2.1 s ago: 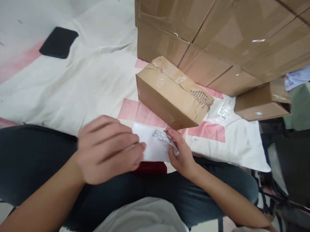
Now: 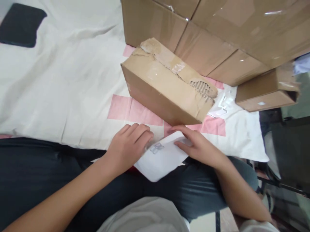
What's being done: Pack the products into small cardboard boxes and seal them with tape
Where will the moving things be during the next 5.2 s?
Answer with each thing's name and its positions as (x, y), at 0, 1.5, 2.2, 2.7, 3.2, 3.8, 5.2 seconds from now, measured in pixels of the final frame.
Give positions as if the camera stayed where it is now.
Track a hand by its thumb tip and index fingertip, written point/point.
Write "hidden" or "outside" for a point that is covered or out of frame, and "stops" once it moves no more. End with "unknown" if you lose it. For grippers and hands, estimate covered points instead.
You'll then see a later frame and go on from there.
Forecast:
long taped cardboard box with torn top: (167, 82) (167, 82) (167, 82) (170, 87) (164, 87) (169, 89) (174, 94)
white label sheet: (162, 157) (203, 121) (195, 121) stops
small white sticker label: hidden (180, 133) (198, 114) (196, 114) (194, 115) (196, 112) (198, 106)
left hand: (148, 136)/(149, 138) (152, 142)/(154, 136) (122, 94)/(114, 78) (128, 101)/(123, 87) (127, 100)/(120, 86) (132, 105)/(126, 90) (138, 111)/(128, 98)
right hand: (178, 143)/(170, 131) (180, 139)/(180, 145) (197, 113)/(195, 119) (196, 113)/(195, 120) (193, 111)/(194, 120) (196, 109)/(198, 117) (195, 103)/(198, 112)

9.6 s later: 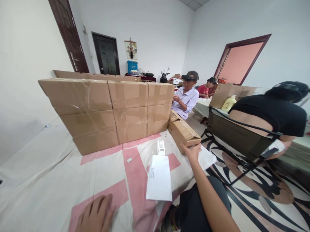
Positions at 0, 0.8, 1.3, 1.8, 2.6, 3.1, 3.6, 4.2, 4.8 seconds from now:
long taped cardboard box with torn top: (186, 135) (184, 131) (183, 129) (178, 129) stops
small open cardboard box with notched flaps: hidden hidden hidden hidden (80, 121) (80, 121) (80, 118) (24, 147) (35, 145)
green jar with green lid: hidden hidden hidden hidden hidden (73, 105) (73, 105) (73, 105) (84, 112)
right hand: (181, 145)/(199, 143) (180, 140)/(197, 138) (182, 137)/(194, 134) (176, 143)/(179, 139) (133, 156)/(140, 149) (73, 169)/(71, 165) (73, 170)/(72, 167) (72, 167)/(71, 165) (75, 112)/(81, 105)

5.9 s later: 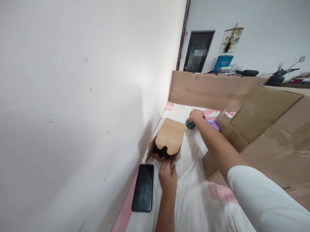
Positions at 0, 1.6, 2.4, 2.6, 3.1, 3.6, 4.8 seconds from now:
small open cardboard box with notched flaps: (167, 141) hidden (224, 204) (226, 206) (221, 211) (221, 227) outside
green jar with green lid: (192, 121) outside outside hidden hidden hidden hidden
right hand: (184, 119)/(194, 110) outside outside unknown

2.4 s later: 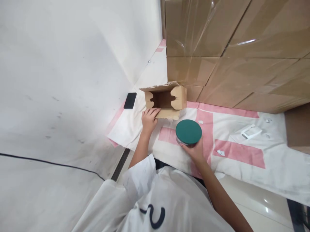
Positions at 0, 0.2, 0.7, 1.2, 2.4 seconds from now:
white label sheet: hidden hidden hidden (238, 124) (219, 118)
small open cardboard box with notched flaps: (164, 101) (165, 101) (161, 103) (159, 108) (152, 119)
left hand: (154, 118)/(160, 109) (155, 118)/(160, 110) (156, 120)/(160, 112) (154, 125)/(159, 119) unknown
right hand: (182, 143)/(198, 131) (175, 153)/(183, 139) (155, 176)/(153, 171) (240, 141)/(235, 133) (228, 178)/(224, 182)

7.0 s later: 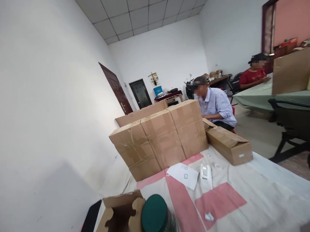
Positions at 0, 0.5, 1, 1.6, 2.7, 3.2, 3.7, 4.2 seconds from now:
small open cardboard box with notched flaps: (121, 215) (121, 215) (121, 215) (117, 228) outside (117, 221) (127, 219) (139, 191)

